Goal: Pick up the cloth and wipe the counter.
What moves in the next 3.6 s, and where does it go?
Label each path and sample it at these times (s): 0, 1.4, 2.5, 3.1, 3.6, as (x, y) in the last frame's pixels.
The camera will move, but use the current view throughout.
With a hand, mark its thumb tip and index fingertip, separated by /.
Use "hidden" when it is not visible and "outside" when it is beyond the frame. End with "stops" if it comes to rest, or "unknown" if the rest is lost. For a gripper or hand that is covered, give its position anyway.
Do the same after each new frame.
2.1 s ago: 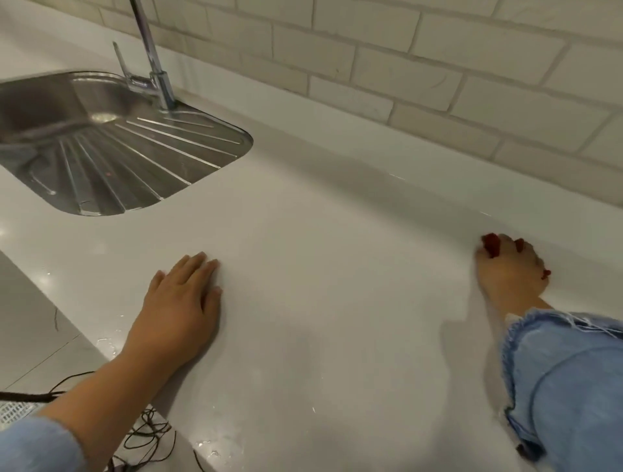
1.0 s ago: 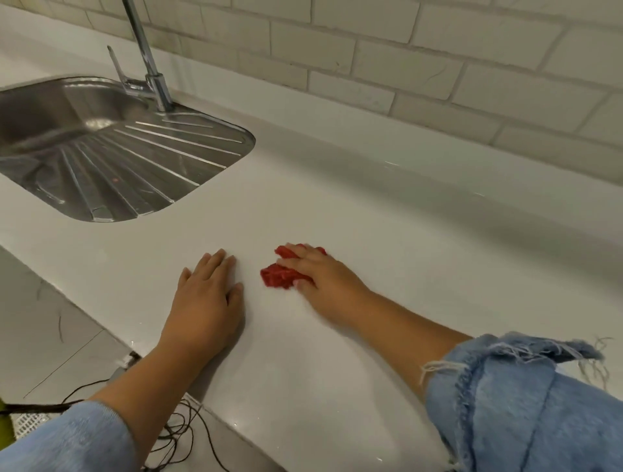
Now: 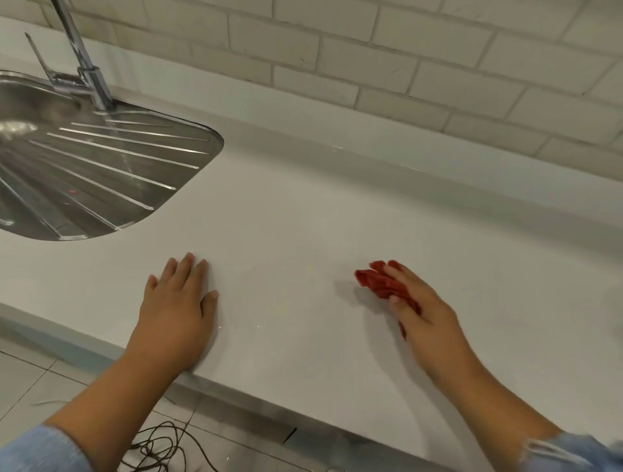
red cloth: (386, 286) (157, 283) (142, 223) (171, 291) (136, 205)
left hand: (210, 289)/(200, 261) (101, 262)/(99, 246) (99, 261)/(101, 245) (80, 244)/(69, 225) (96, 244)/(66, 226)
right hand: (393, 299)/(378, 267) (163, 295)/(140, 276) (144, 235)/(129, 217) (179, 303)/(150, 293) (144, 216)/(127, 200)

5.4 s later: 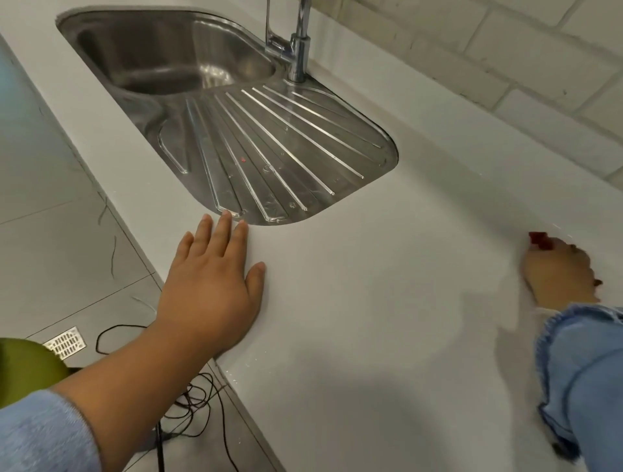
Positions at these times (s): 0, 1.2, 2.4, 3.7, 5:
red cloth: (550, 246) (370, 219) (244, 202) (315, 203) outside
left hand: (259, 258)/(240, 215) (259, 259)/(239, 216) (126, 238)/(161, 212) (193, 282)/(221, 255) outside
right hand: (547, 248)/(556, 259) (354, 229)/(356, 207) (244, 205)/(235, 192) (315, 203)/(314, 193) outside

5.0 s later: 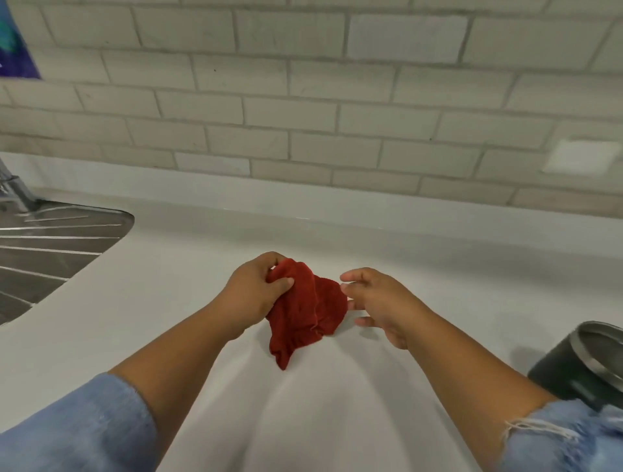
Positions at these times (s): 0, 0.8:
red cloth: (304, 308) (340, 244)
left hand: (291, 276)/(295, 272) (318, 234)/(309, 215)
right hand: (341, 284)/(338, 276) (410, 283)/(402, 279)

